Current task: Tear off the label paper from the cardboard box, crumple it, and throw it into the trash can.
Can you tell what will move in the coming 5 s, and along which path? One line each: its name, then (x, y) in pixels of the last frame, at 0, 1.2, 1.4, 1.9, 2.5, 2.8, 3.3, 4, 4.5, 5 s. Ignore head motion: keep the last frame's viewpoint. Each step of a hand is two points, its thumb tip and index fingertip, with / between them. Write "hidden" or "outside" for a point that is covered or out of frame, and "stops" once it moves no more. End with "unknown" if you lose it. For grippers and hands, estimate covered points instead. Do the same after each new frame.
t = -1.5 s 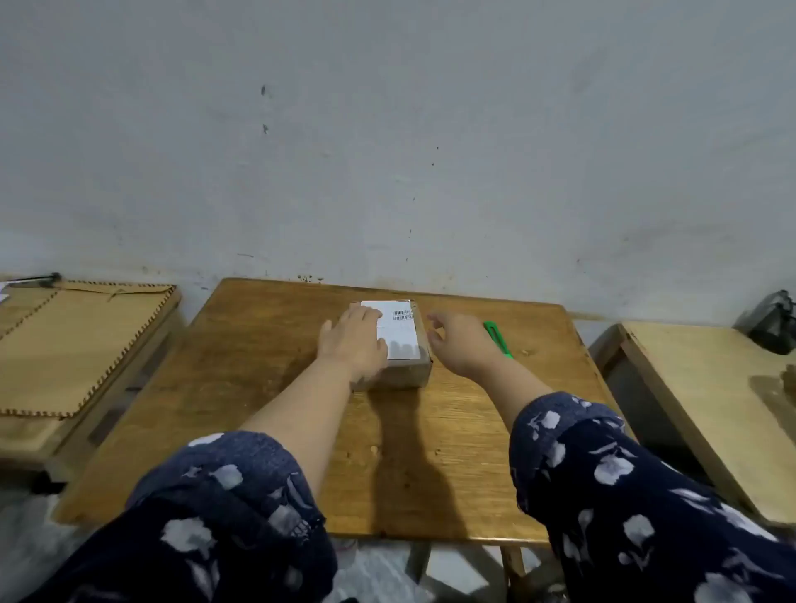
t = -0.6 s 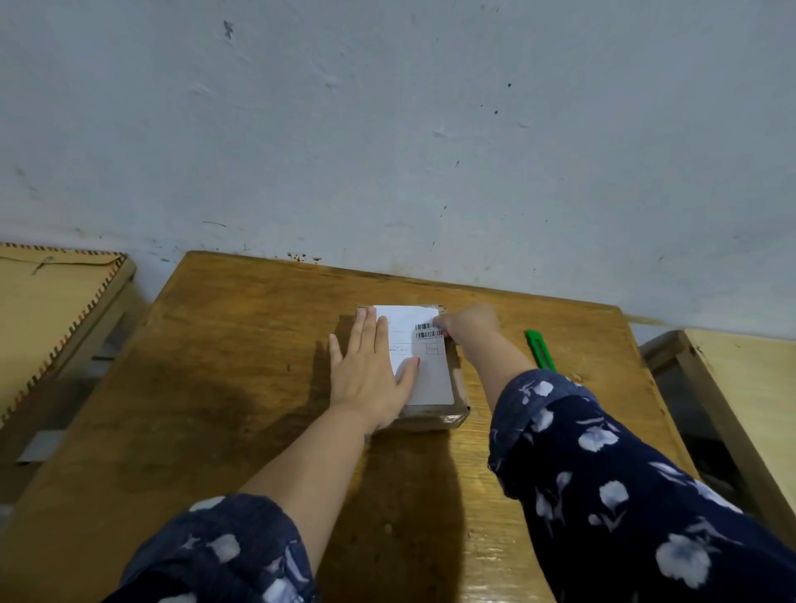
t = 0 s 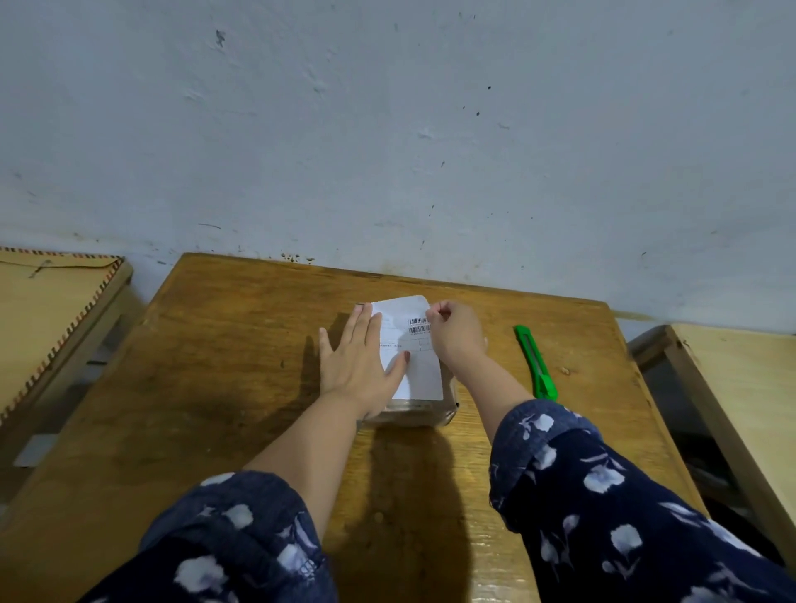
brown cardboard box: (405, 367) (413, 378) (415, 377) (416, 368) (412, 369) (413, 368) (415, 365) (414, 351) stops
white barcode label paper: (408, 348) (416, 357) (420, 353) (423, 367) (412, 377) (412, 379) (432, 360) (517, 383) (671, 521) outside
left hand: (404, 346)/(376, 307) (415, 356)/(382, 304) (414, 355)/(382, 303) (416, 357)/(381, 304) (374, 354)/(368, 320) (371, 373)/(365, 335) (367, 351)/(375, 325) (498, 361)/(492, 330) (648, 480)/(649, 495) outside
right hand: (431, 309)/(425, 316) (443, 306)/(421, 302) (455, 321)/(441, 318) (430, 329)/(435, 322) (406, 338)/(398, 333) (405, 334)/(402, 339) (441, 325)/(440, 329) (518, 343)/(521, 354) (686, 487)/(680, 490) outside

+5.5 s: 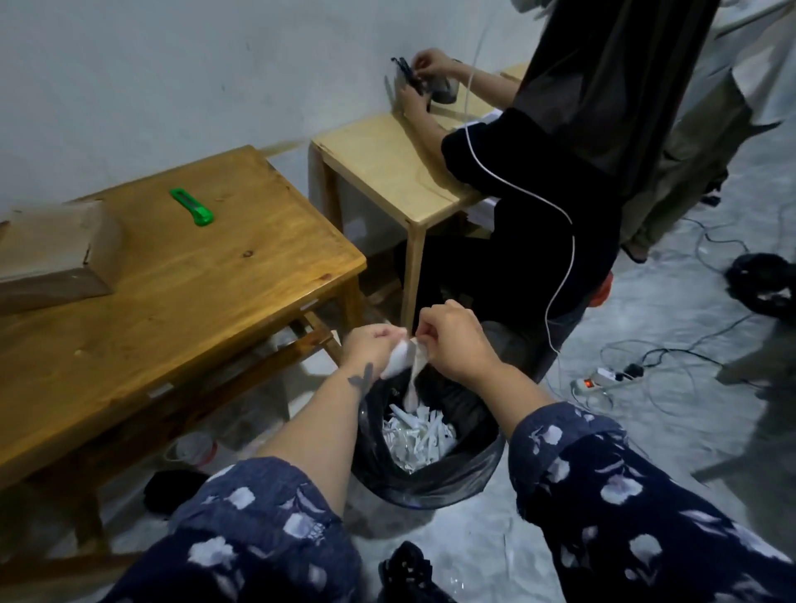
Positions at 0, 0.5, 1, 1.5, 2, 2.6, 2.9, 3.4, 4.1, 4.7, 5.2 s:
white barcode label paper: (407, 362) (434, 357) (443, 336) (435, 322) (444, 315) (454, 343) (449, 339) (451, 353) (439, 344) (455, 351) (447, 370)
left hand: (397, 334)/(405, 337) (407, 325)/(412, 335) (427, 300)/(444, 324) (431, 312)/(431, 312) (438, 309)/(441, 308) (453, 323)/(455, 304) (448, 315)/(443, 314) (455, 330)/(449, 332) (439, 321)/(445, 331) (459, 323)/(459, 328) (455, 351)/(456, 352)
right hand: (426, 334)/(425, 343) (464, 337)/(465, 341) (475, 322)/(469, 324) (449, 320)/(452, 332) (454, 318)/(453, 321) (452, 324)/(456, 334) (453, 314)/(454, 324) (442, 329)/(445, 328) (450, 330)/(453, 333) (461, 329)/(463, 334) (457, 347)/(455, 342)

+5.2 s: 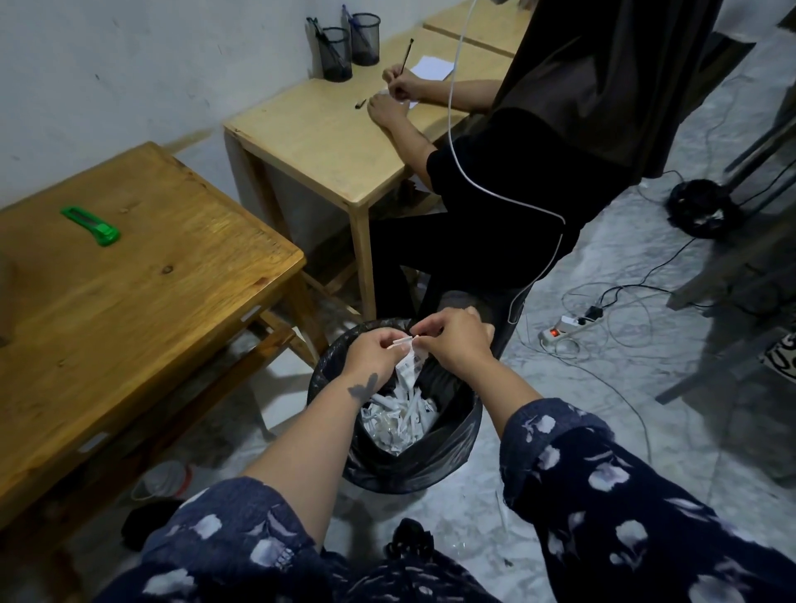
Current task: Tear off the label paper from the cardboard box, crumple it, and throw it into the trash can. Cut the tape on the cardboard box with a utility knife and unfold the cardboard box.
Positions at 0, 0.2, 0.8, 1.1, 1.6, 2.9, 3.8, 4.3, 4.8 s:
brown cardboard box: (5, 301) (5, 301) (5, 301) (5, 301) (5, 301) outside outside outside outside
green utility knife: (91, 225) (91, 225) (91, 225) (91, 225) (91, 225) outside outside outside outside
left hand: (411, 340)/(412, 340) (414, 352)/(408, 338) (379, 349)/(380, 336) (271, 293)/(275, 282) outside/(1, 249) outside outside outside outside
right hand: (412, 336)/(410, 330) (425, 343)/(415, 347) (395, 339)/(388, 335) (281, 282)/(275, 282) (68, 235)/(62, 241) outside outside outside outside

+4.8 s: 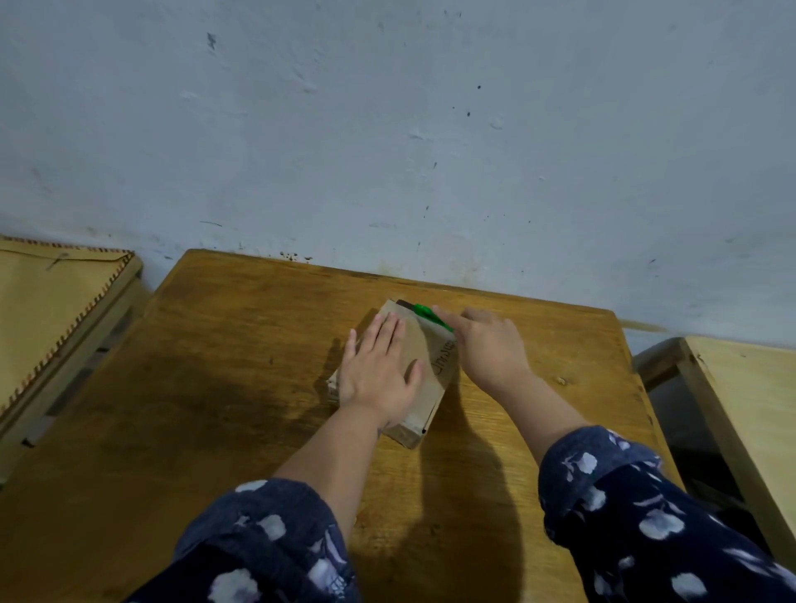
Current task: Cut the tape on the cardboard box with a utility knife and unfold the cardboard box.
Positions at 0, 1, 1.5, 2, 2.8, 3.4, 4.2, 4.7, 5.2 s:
brown cardboard box: (398, 372) (398, 368) (400, 364) (410, 362) (409, 357) (413, 360) (411, 360) (408, 359) (404, 362)
green utility knife: (432, 316) (471, 337) (505, 358) (473, 393) (395, 406) (441, 417) (518, 428) (545, 428) (516, 375)
left hand: (420, 354)/(400, 312) (421, 354)/(400, 312) (421, 349)/(397, 310) (400, 398)/(386, 340) (366, 406)/(373, 347) (364, 406)/(377, 349) (370, 406)/(372, 347) (422, 378)/(412, 332) (449, 384)/(419, 330)
right hand: (454, 331)/(435, 295) (516, 359)/(481, 316) (517, 369)/(507, 340) (488, 409)/(474, 376) (425, 411)/(403, 379) (482, 433)/(449, 388) (551, 453)/(527, 412) (550, 433)/(553, 405) (511, 384)/(526, 365)

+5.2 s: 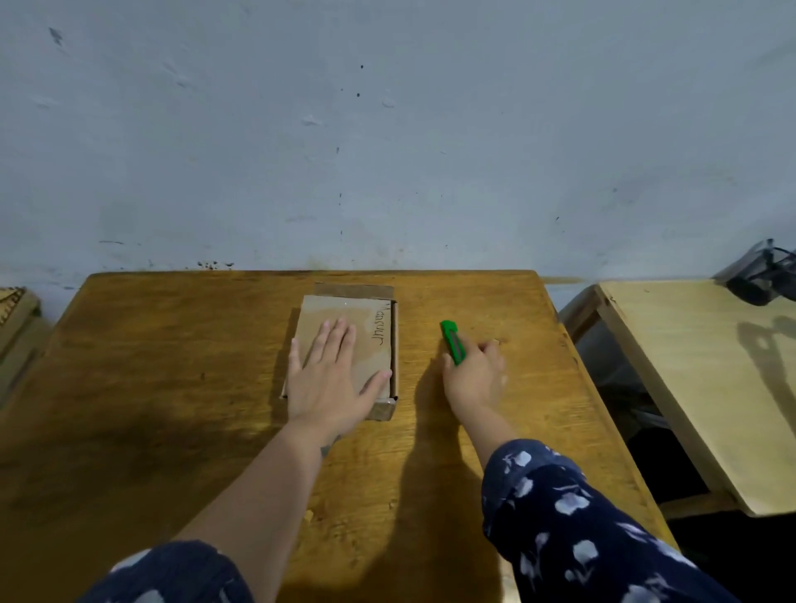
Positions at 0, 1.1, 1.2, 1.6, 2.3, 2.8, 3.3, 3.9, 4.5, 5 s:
brown cardboard box: (345, 352) (306, 371) (307, 373) (335, 380) (311, 403) (309, 464) (296, 501) (292, 475) (311, 424) (315, 427)
left hand: (385, 363)/(351, 317) (323, 387)/(304, 331) (322, 389)/(305, 333) (320, 394)/(306, 335) (269, 400)/(246, 362) (233, 432)/(213, 393) (217, 463)/(200, 419) (212, 442)/(213, 399) (239, 422)/(234, 382) (240, 414)/(240, 379)
right hand: (449, 353)/(461, 333) (355, 339)/(370, 324) (371, 343)/(383, 327) (431, 383)/(445, 359) (416, 375)/(408, 352) (413, 488)/(410, 461) (366, 510)/(357, 468) (355, 379)/(360, 338) (391, 293)/(394, 271) (383, 302)/(400, 276)

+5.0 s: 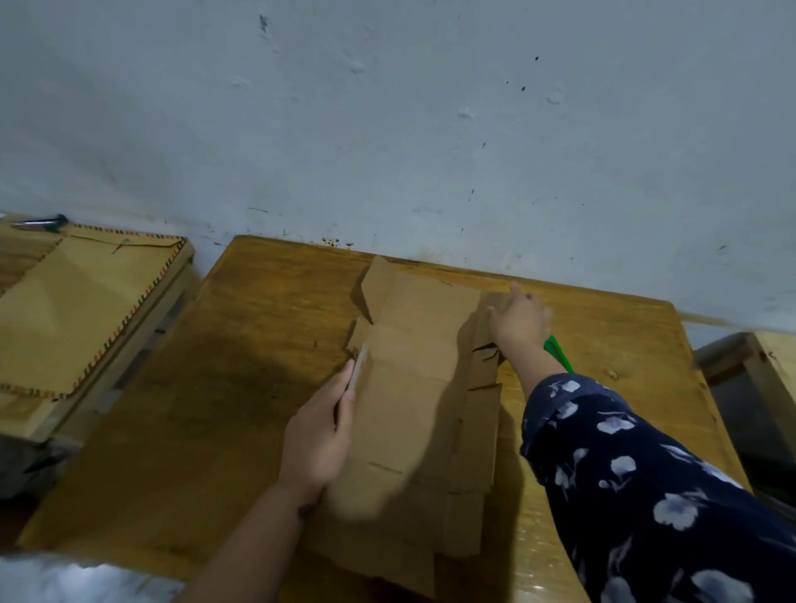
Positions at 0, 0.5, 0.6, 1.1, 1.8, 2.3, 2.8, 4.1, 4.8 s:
brown cardboard box: (410, 416) (405, 410) (404, 415) (399, 420) (402, 415) (407, 415) (410, 406) (396, 418) (412, 367)
left hand: (351, 388)/(353, 355) (325, 387)/(328, 357) (325, 391)/(316, 361) (295, 402)/(293, 358) (339, 365)/(346, 334) (368, 393)/(350, 343) (372, 380)/(354, 338) (358, 454)/(321, 376) (363, 334)/(310, 292)
right hand: (494, 307)/(517, 283) (392, 424)/(406, 388) (387, 433)/(407, 391) (384, 445)/(404, 398) (439, 378)/(449, 352) (491, 322)/(508, 307) (499, 301)/(510, 282) (508, 336)/(524, 313) (512, 328)/(529, 307)

